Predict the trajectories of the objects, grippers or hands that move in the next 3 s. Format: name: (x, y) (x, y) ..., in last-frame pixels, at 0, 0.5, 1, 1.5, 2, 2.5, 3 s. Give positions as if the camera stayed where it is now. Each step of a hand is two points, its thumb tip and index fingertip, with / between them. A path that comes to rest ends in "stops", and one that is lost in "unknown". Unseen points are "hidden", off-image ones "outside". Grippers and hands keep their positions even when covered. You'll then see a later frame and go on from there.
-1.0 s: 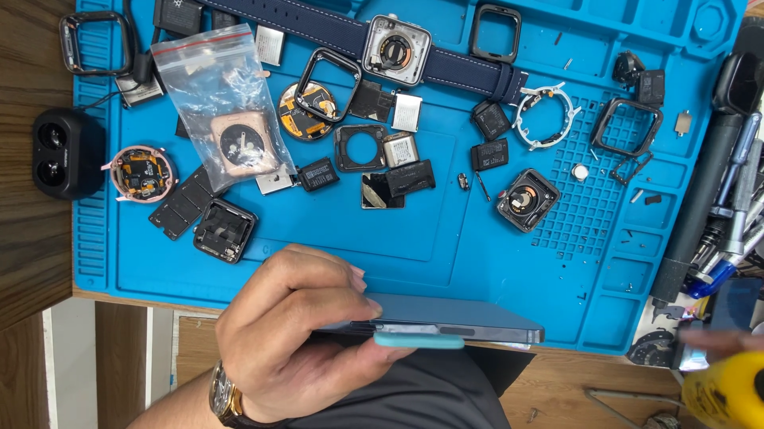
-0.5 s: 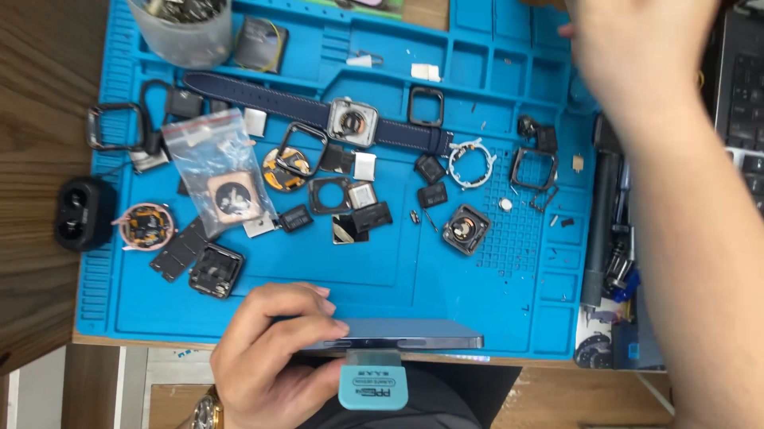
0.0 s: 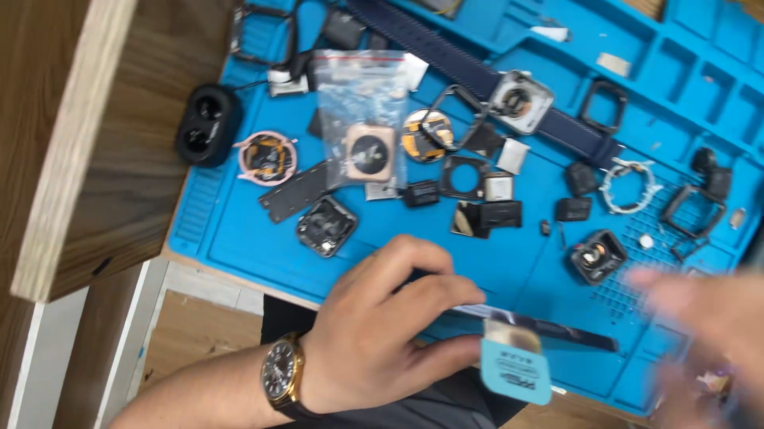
blue smartphone: (513, 322) (498, 322) (496, 315) (488, 337) (492, 347) (492, 346) (497, 349)
teal pry tool with metal blade: (514, 363) (512, 344) (555, 361) (553, 398) (536, 414) (539, 408) (546, 395)
left hand: (490, 349)/(477, 293) (473, 348)/(472, 289) (464, 337)/(465, 288) (462, 349)/(452, 310) (522, 387)/(501, 343) (520, 378)/(500, 342) (518, 381)/(498, 345)
right hand: (595, 407)/(580, 307) (520, 341)/(534, 323) (555, 351)/(570, 338) (573, 350)/(580, 336) (556, 359)/(553, 347) (540, 347)/(551, 346) (534, 368)/(554, 348)

